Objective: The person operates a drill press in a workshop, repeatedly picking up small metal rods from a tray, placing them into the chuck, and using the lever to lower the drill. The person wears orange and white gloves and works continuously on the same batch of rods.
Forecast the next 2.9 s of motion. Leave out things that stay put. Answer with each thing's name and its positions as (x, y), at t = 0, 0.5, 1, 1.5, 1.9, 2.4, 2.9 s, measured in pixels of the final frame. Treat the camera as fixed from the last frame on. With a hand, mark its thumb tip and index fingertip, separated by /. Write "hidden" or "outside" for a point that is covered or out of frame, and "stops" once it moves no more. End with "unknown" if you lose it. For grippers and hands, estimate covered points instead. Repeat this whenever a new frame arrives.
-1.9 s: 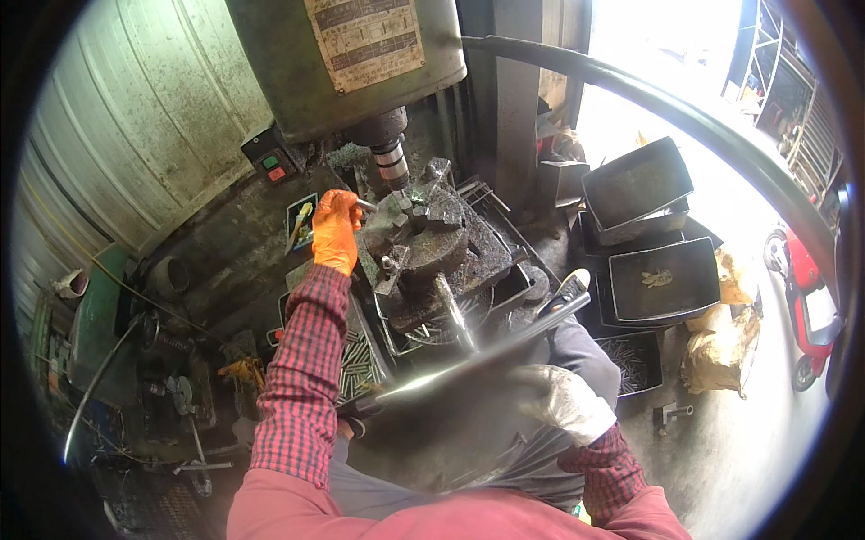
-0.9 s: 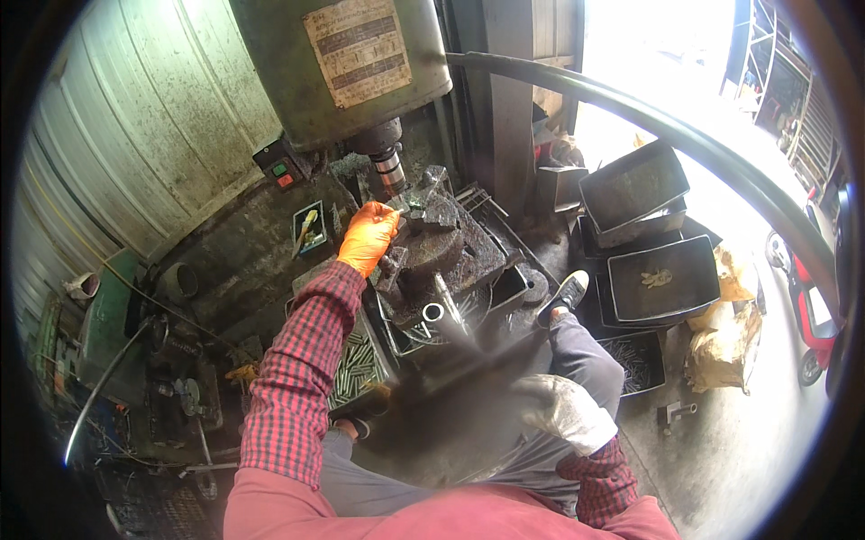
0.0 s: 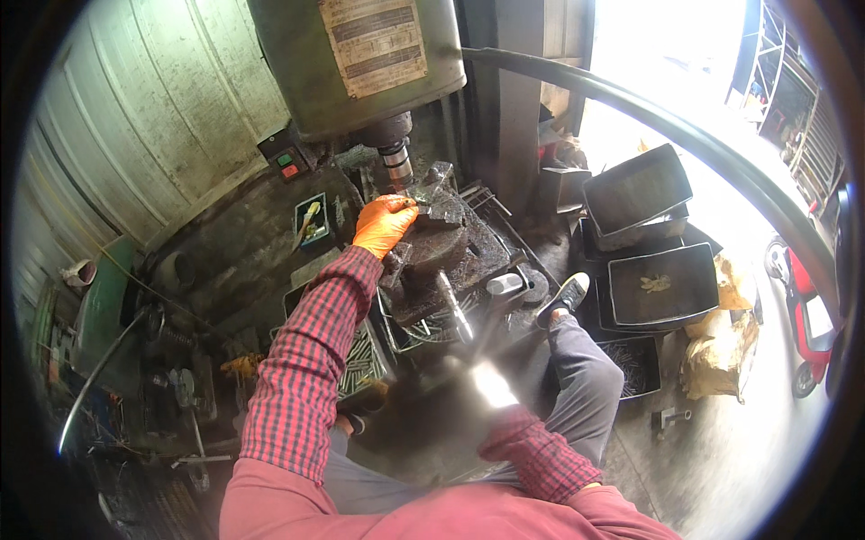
small wooden-handled brush: (307, 223) (307, 223) (307, 223) (307, 223) (298, 224) (301, 241) (385, 202)
left hand: (416, 212)/(410, 208) (419, 210)/(414, 206) (420, 208)/(418, 205) (308, 233)/(283, 216) (282, 233)/(281, 229) (276, 244)/(274, 243) (345, 217)/(353, 215)
right hand: (443, 366)/(451, 346) (486, 354)/(496, 316) (456, 358)/(448, 296) (535, 286)/(548, 299) (542, 290)/(553, 301) stops

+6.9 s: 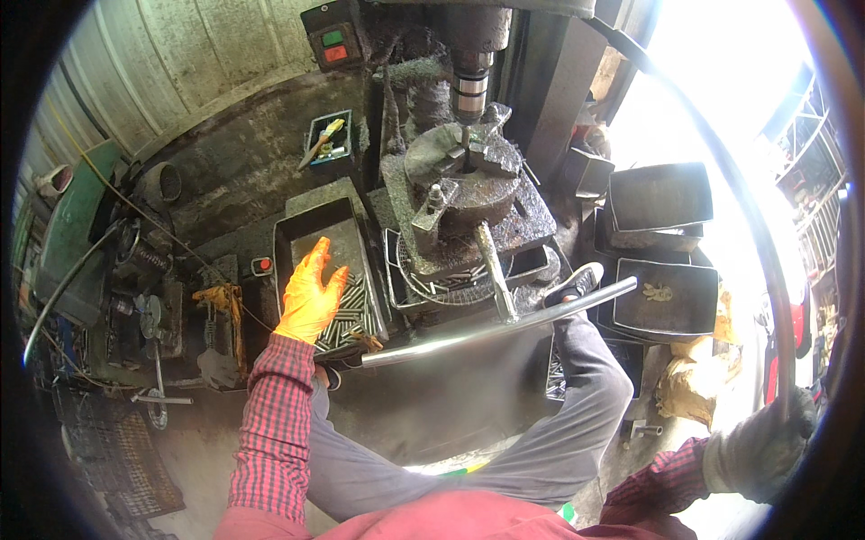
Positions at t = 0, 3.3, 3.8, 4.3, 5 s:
long curved drill feed lever: (737, 182) hidden hidden (817, 169) (817, 169)
yellow air blow gun: (368, 343) (368, 343) (368, 343) (361, 345) (519, 345)

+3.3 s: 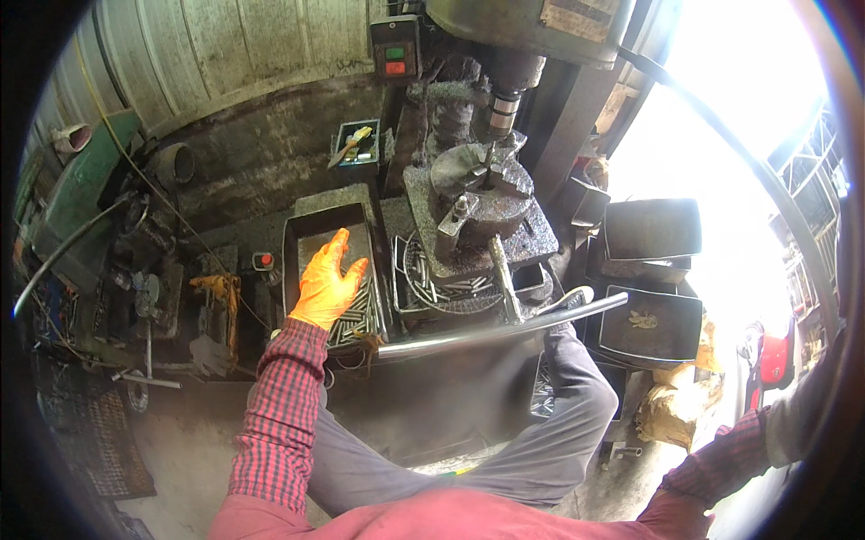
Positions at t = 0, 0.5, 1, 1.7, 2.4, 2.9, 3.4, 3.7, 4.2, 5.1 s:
long steel T-handle chuck key: (518, 328) (518, 328) (518, 328) (518, 328) (518, 328) (518, 328) (518, 328) (518, 328) (526, 327) (543, 308)
yellow air blow gun: (370, 344) (370, 344) (364, 343) (529, 337) (507, 301) (542, 222) (419, 391) (368, 330) (378, 342) (378, 342)

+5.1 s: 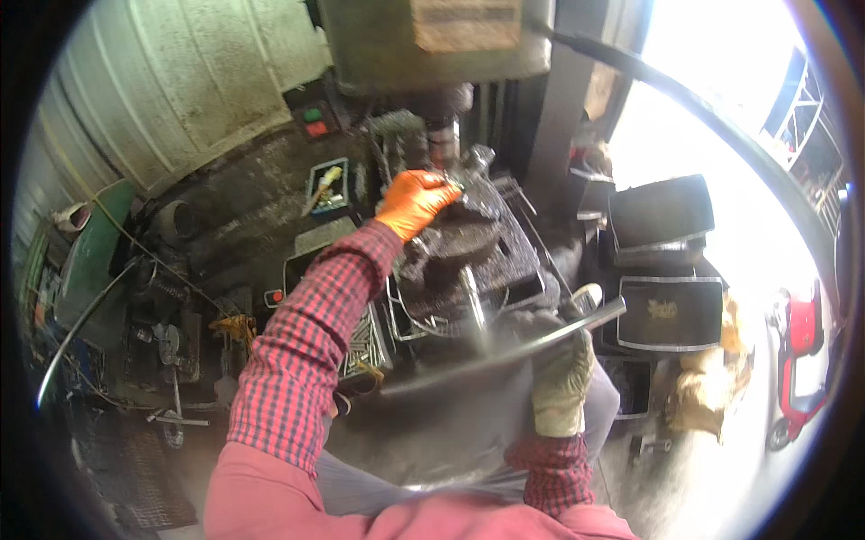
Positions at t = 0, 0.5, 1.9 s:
small metal rod: (450, 184) (447, 183) (328, 252)
left hand: (458, 191)/(452, 191) (454, 191)/(448, 192) (301, 238)/(324, 236)
right hand: (601, 324)/(571, 296) (373, 410)/(383, 317) (589, 392)/(595, 367)

